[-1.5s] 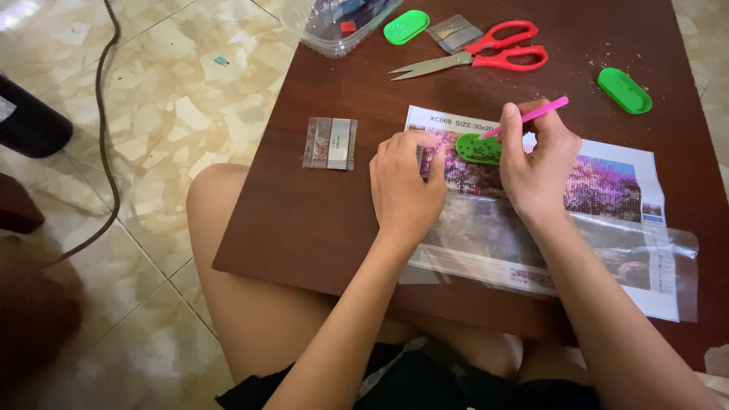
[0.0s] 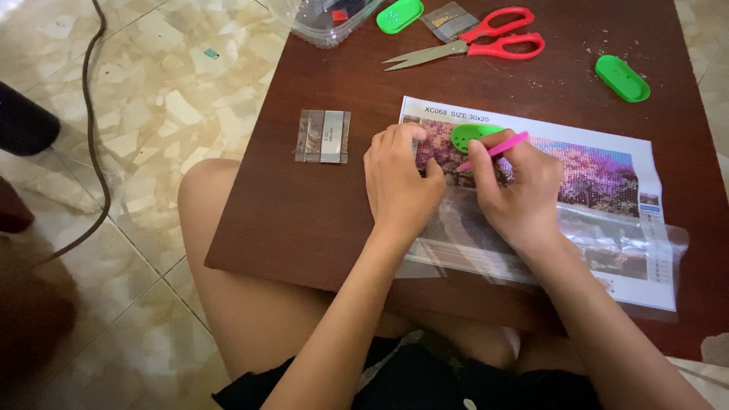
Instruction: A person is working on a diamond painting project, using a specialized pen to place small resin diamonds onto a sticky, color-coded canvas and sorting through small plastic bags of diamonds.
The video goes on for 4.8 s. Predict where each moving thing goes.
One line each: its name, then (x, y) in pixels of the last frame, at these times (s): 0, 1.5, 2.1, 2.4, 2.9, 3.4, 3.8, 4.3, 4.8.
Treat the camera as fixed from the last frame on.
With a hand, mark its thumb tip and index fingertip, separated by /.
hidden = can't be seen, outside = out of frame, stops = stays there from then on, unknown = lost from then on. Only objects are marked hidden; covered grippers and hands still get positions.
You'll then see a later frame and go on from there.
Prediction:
pink applicator pen: (494, 150) (551, 148) (532, 121) (520, 120) (525, 120) (512, 109) (513, 111) (533, 121) (506, 149)
left hand: (428, 166)/(422, 145) (442, 167)/(428, 148) (449, 173)/(431, 150) (435, 159)/(428, 149) (426, 159)/(425, 148) stops
right hand: (476, 140)/(475, 153) (545, 130)/(523, 151) (514, 107)/(504, 121) (501, 107)/(494, 121) (507, 106)/(497, 119) (498, 99)/(489, 114) (497, 100)/(489, 114) (521, 106)/(508, 119) (488, 138)/(481, 150)

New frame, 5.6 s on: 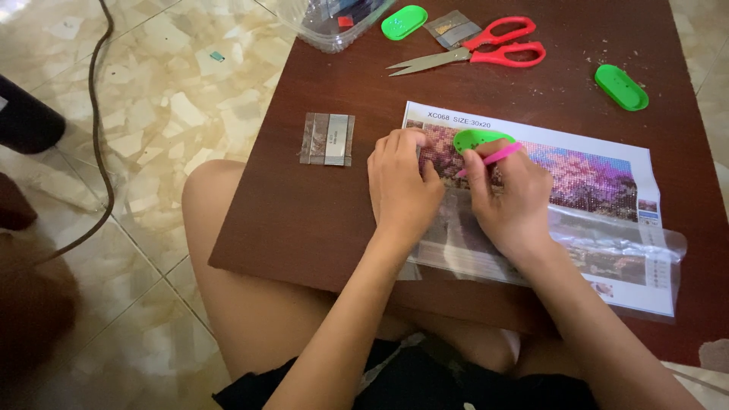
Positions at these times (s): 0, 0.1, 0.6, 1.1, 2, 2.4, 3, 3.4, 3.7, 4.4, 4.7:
pink applicator pen: (491, 159) (491, 160) (494, 163) (497, 162) (533, 120) (536, 119) (520, 152) (524, 153) (536, 152) (507, 159) (496, 166)
right hand: (469, 151)/(474, 159) (469, 153)/(473, 161) (472, 154)/(474, 163) (477, 152)/(476, 161) (522, 105)/(512, 122) (525, 104)/(513, 122) (508, 140)/(495, 156) (512, 140)/(499, 156) (526, 136)/(509, 157) (489, 146)/(486, 159) (475, 156)/(476, 168)

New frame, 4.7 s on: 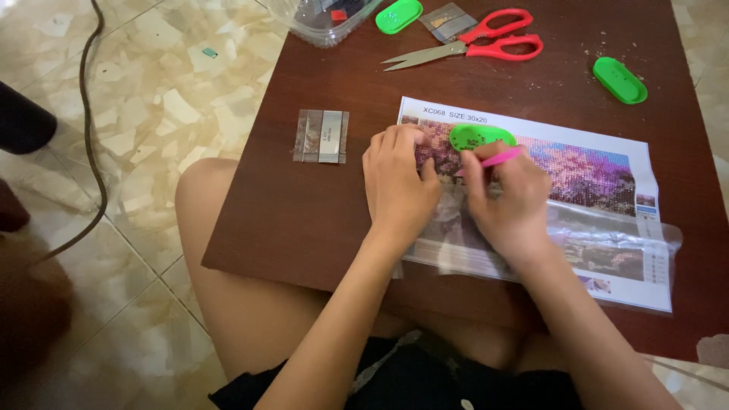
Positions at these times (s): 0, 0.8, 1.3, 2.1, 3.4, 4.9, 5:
pink applicator pen: (490, 162) (494, 168) (526, 162) (532, 161) (528, 160) (539, 107) (531, 93)
clear plastic container: (326, 18) (326, 18) (326, 18) (326, 18) (326, 18) (347, 50) (345, 45)
bunch of small diamond bags: (335, 5) (335, 5) (335, 5) (335, 5) (335, 5) (357, 30) (355, 25)
left hand: (427, 165)/(424, 152) (440, 167)/(426, 152) (460, 180)/(429, 148) (456, 174)/(429, 149) (455, 177)/(428, 152) (405, 140)/(396, 121) (392, 110)/(389, 102)
right hand: (468, 152)/(469, 164) (473, 155)/(473, 170) (508, 144)/(494, 162) (512, 143)/(499, 161) (510, 142)/(496, 163) (519, 87)/(499, 106) (508, 74)/(489, 94)

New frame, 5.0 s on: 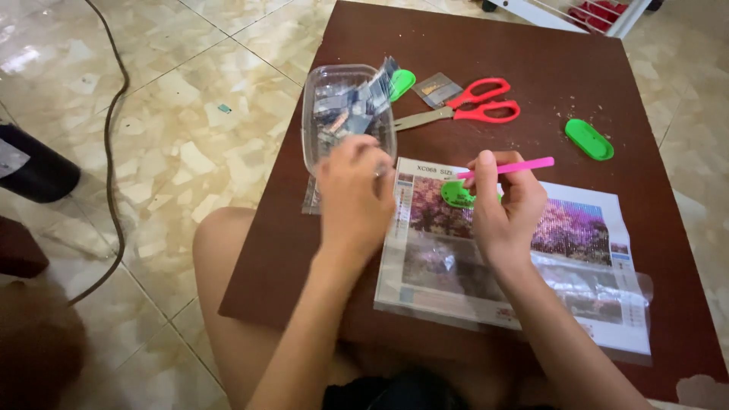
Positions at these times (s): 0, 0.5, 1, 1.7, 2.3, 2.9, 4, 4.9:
pink applicator pen: (506, 169) (426, 92) (409, 113) (354, 117) (405, 97) (397, 76) (412, 66) (369, 96)
bunch of small diamond bags: (357, 102) (359, 98) (361, 94) (344, 86) (338, 92) (336, 90) (350, 98) (334, 97)
left hand: (389, 175)/(387, 169) (329, 111)/(331, 94) (334, 106)/(333, 79) (316, 107)/(324, 72) (316, 94)/(318, 90) (339, 95)/(345, 98) (352, 123)/(332, 101) (298, 108)/(304, 80)
right hand: (486, 153)/(471, 167) (413, 95)/(403, 114) (398, 115)/(399, 129) (352, 128)/(347, 110) (380, 97)/(381, 84) (358, 89)/(359, 94) (397, 75)/(398, 96) (356, 126)/(353, 136)

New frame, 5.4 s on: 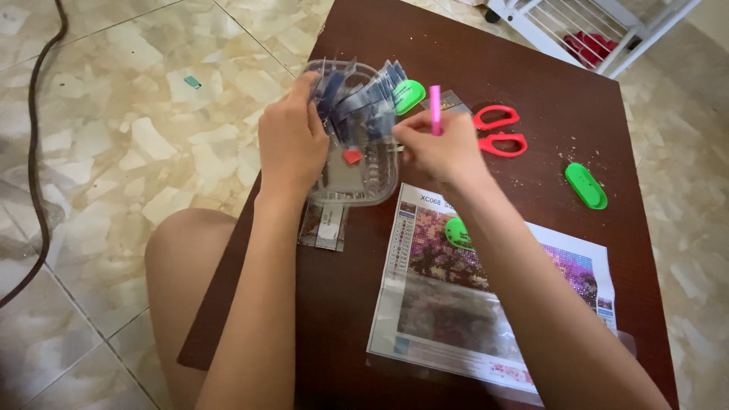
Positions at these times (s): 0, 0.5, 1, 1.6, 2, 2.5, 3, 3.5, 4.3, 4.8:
pink applicator pen: (435, 113) (466, 72) (374, 68) (373, 77) (364, 31) (423, 44) (414, 89) (429, 102) (415, 104) (397, 90)
bunch of small diamond bags: (358, 102) (367, 99) (349, 102) (341, 108) (343, 101) (348, 100) (351, 95) (361, 98) (361, 93) (349, 92)
left hand: (306, 105)/(315, 75) (327, 113)/(333, 104) (328, 136)/(325, 127) (326, 136)/(325, 119) (313, 145)/(326, 145) (301, 135)/(311, 132) (297, 84)/(304, 87) (351, 141)/(333, 105) (327, 100)/(320, 93) (300, 83)/(305, 93)
right hand: (394, 134)/(393, 140) (429, 81)/(424, 97) (383, 63)/(357, 69) (346, 107)/(350, 108) (339, 53)/(337, 52) (390, 48)/(393, 68) (379, 106)/(392, 130) (394, 119)/(402, 142) (391, 117)/(390, 126) (379, 110)/(386, 114)

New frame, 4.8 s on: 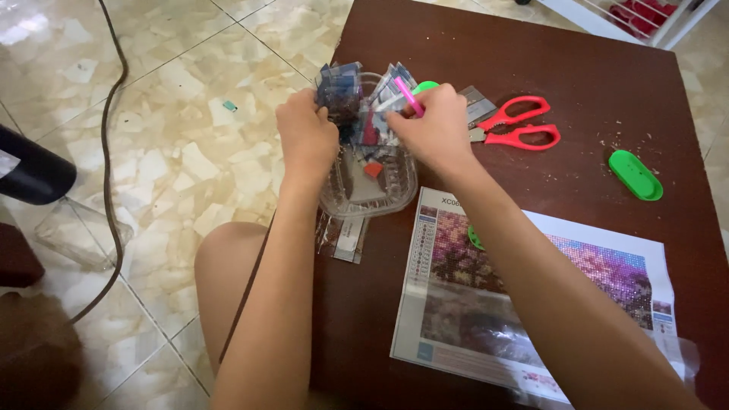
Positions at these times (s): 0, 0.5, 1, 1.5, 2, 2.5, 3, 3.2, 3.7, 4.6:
pink applicator pen: (410, 98) (410, 90) (385, 81) (400, 90) (431, 91) (415, 70) (377, 162) (374, 173) (390, 87) (381, 47)
bunch of small diamond bags: (362, 106) (366, 111) (373, 127) (374, 122) (378, 129) (376, 126) (368, 110) (367, 111) (363, 125) (368, 128)
left hand: (315, 104)/(320, 112) (333, 115)/(342, 111) (356, 134)/(347, 102) (369, 127)/(346, 105) (330, 124)/(332, 136) (349, 121)/(344, 129) (341, 120)/(336, 108) (339, 121)/(334, 106) (333, 123)/(323, 135) (345, 129)/(336, 135)
right hand: (393, 120)/(401, 123) (396, 119)/(408, 102) (345, 111)/(377, 118) (378, 123)/(379, 125) (397, 125)/(401, 125) (391, 95)/(395, 108) (397, 182)/(368, 162) (389, 185)/(375, 173) (372, 105)/(377, 102) (390, 83)/(387, 81)

